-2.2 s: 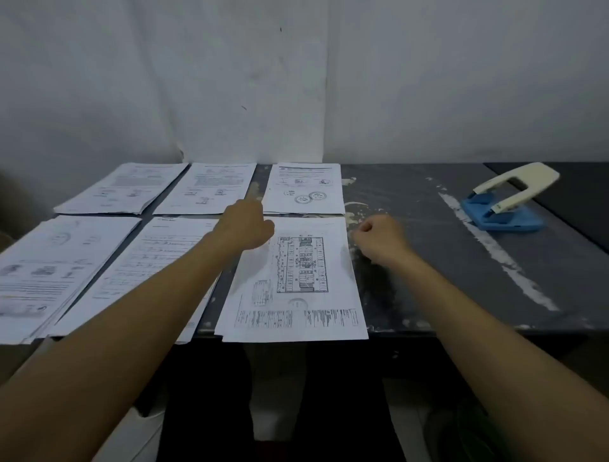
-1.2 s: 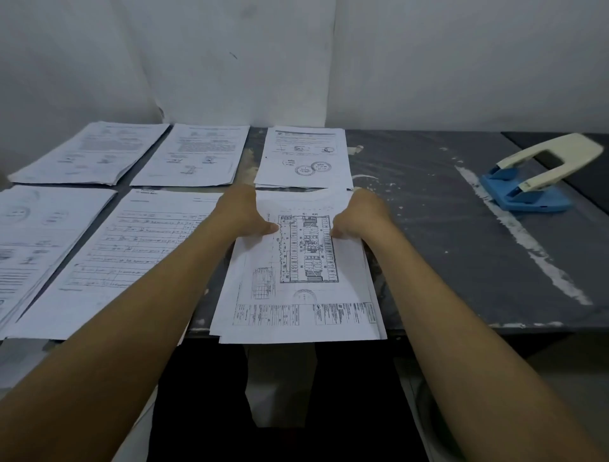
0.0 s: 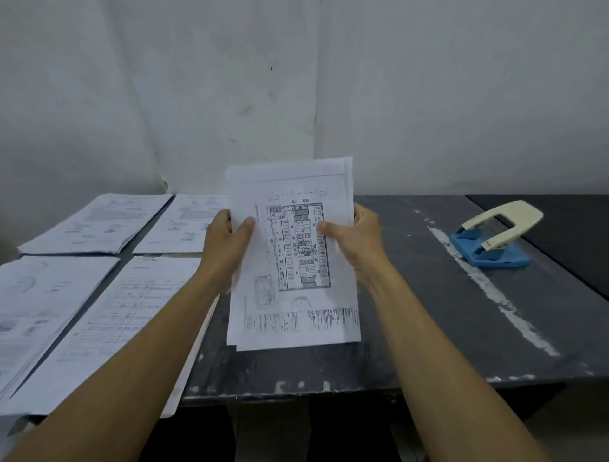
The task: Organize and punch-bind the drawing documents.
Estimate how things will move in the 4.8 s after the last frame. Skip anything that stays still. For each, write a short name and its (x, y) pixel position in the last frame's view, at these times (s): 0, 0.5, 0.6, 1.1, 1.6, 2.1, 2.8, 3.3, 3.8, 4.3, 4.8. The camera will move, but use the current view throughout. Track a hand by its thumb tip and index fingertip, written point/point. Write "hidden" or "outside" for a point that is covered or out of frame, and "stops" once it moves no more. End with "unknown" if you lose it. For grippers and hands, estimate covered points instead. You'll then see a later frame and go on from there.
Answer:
floor plan drawing stack: (292, 254) (296, 216) (295, 213) (301, 214) (301, 217) (305, 216) (300, 215) (310, 206) (320, 212) stops
left hand: (250, 215)/(244, 216) (249, 192)/(245, 203) (247, 191)/(240, 206) (259, 193)/(254, 190) (269, 187)/(255, 174) (269, 177)/(264, 169) (269, 179)/(265, 171) (271, 164)/(269, 162) (287, 198)/(285, 193) (290, 203)/(285, 198) (289, 205)/(284, 200)
right hand: (316, 226)/(327, 208) (319, 204)/(329, 192) (322, 197)/(330, 190) (325, 209)/(337, 196) (325, 221)/(337, 209) (340, 160)/(379, 152) (344, 156)/(370, 97) (338, 195)/(347, 180) (347, 211)/(356, 199) (341, 208)/(352, 196) (348, 219)/(354, 204)

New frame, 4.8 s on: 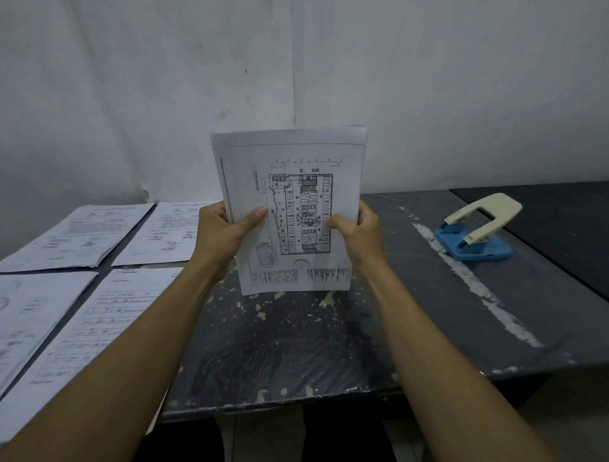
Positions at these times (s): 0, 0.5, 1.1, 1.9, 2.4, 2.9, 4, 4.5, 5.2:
floor plan drawing stack: (293, 216) (297, 208) (363, 219) (393, 241) (392, 242) (387, 242) (413, 248) (418, 249) (419, 252)
blue and cream hole punch: (477, 232) (477, 232) (477, 232) (472, 231) (468, 235) (463, 241) (467, 236) stops
left hand: (264, 208)/(260, 203) (268, 196)/(265, 193) (341, 213)/(336, 210) (375, 230)/(368, 230) (376, 231)/(366, 231) (370, 229)/(364, 227) (393, 238)/(384, 235) (398, 242)/(391, 238) (400, 245)/(393, 242)
right hand: (326, 220)/(332, 203) (344, 209)/(338, 204) (401, 213)/(398, 207) (485, 210)/(527, 190) (490, 218)/(496, 204) (474, 220)/(449, 201) (439, 198)/(435, 203) (439, 198)/(435, 203) (443, 181)/(434, 203)

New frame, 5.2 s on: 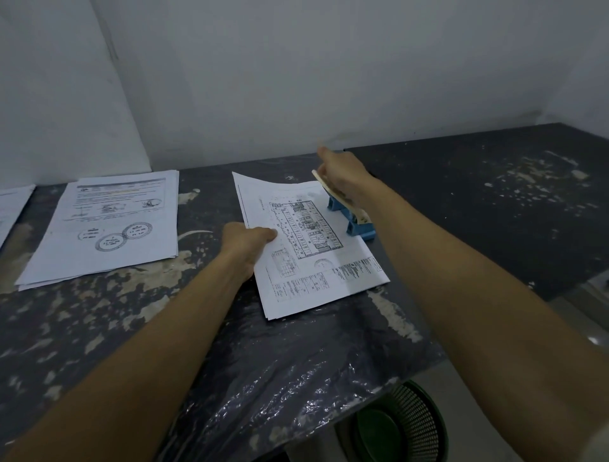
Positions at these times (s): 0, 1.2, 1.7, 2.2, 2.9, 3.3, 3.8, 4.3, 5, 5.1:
floor plan drawing stack: (302, 239) (302, 239) (303, 241) (300, 245) (303, 240) (302, 240) (283, 246) (240, 245) (125, 341) (106, 378)
blue and cream hole punch: (350, 212) hidden hidden (359, 222) (345, 220) (344, 215) (344, 225) (328, 225) stops
left hand: (278, 235)/(271, 230) (278, 234)/(272, 229) (277, 235)/(272, 229) (278, 236)/(272, 229) (276, 235)/(271, 229) (276, 234)/(272, 228) (259, 241)/(253, 236) (210, 242)/(202, 233) (67, 351)/(48, 328) (46, 384)/(44, 352)

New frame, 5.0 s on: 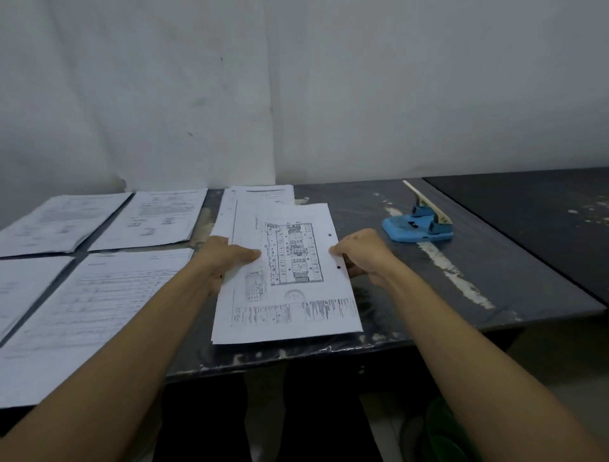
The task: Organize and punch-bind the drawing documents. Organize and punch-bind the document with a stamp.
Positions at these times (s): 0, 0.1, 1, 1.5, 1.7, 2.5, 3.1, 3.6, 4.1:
floor plan drawing stack: (285, 264) (273, 284) (256, 304) (256, 298) stops
document stack with round stamps: (257, 197) (257, 197) (257, 197) (257, 197) (257, 209) (257, 209) (260, 191) (281, 155) (287, 170)
left hand: (261, 259)/(254, 244) (249, 275)/(245, 261) (233, 299)/(206, 255) (231, 234)/(214, 231) (229, 218)/(217, 225) (238, 229)/(216, 221) (239, 217)/(225, 214) (248, 163)/(244, 155) (252, 169)/(247, 166)
right hand: (333, 252)/(335, 256) (322, 269)/(324, 271) (308, 285)/(309, 279) (295, 230)/(302, 235) (286, 219)/(289, 224) (273, 225)/(299, 207) (285, 209)/(287, 203) (315, 193)/(317, 185) (316, 187)/(320, 176)

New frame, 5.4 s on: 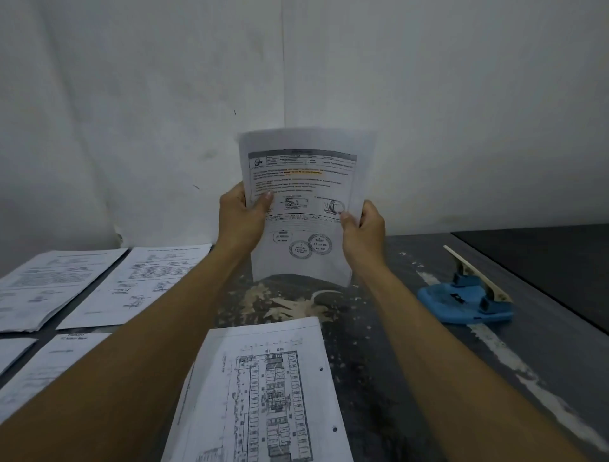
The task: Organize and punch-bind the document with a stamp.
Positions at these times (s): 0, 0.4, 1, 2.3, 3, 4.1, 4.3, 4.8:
document stack with round stamps: (303, 210) (304, 227) (301, 227) (299, 228) (299, 227) (298, 229) (300, 217) (344, 220)
left hand: (269, 192)/(268, 185) (273, 215)/(271, 210) (273, 219)/(270, 211) (277, 214)/(271, 204) (276, 208)/(271, 198) (277, 206)/(273, 197) (276, 193)/(272, 186) (321, 193)/(315, 185)
right hand: (348, 211)/(346, 212) (342, 234)/(349, 226) (339, 225)/(348, 211) (347, 214)/(338, 216) (348, 207)/(336, 205) (322, 187)/(325, 143) (345, 183)/(386, 130) (390, 208)/(387, 208)

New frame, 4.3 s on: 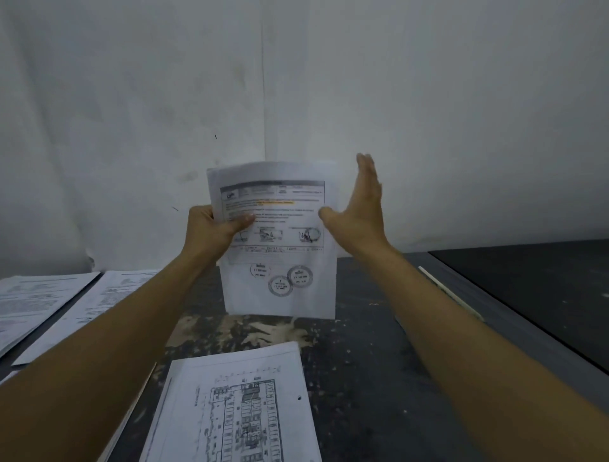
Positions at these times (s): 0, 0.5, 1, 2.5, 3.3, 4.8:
document stack with round stamps: (277, 241) (321, 243) (341, 272) (398, 320) (405, 325) (406, 325)
blue and cream hole punch: (452, 295) (452, 295) (452, 295) (519, 331) (525, 337) (528, 348)
left hand: (254, 217)/(249, 210) (298, 218)/(292, 209) (315, 268)/(313, 261) (376, 315)/(364, 310) (382, 321)/(375, 313) (382, 321)/(377, 313)
right hand: (321, 208)/(359, 158) (365, 232)/(362, 231) (379, 270)/(382, 271) (434, 270)/(424, 273) (431, 271)/(426, 278) (432, 279)/(426, 285)

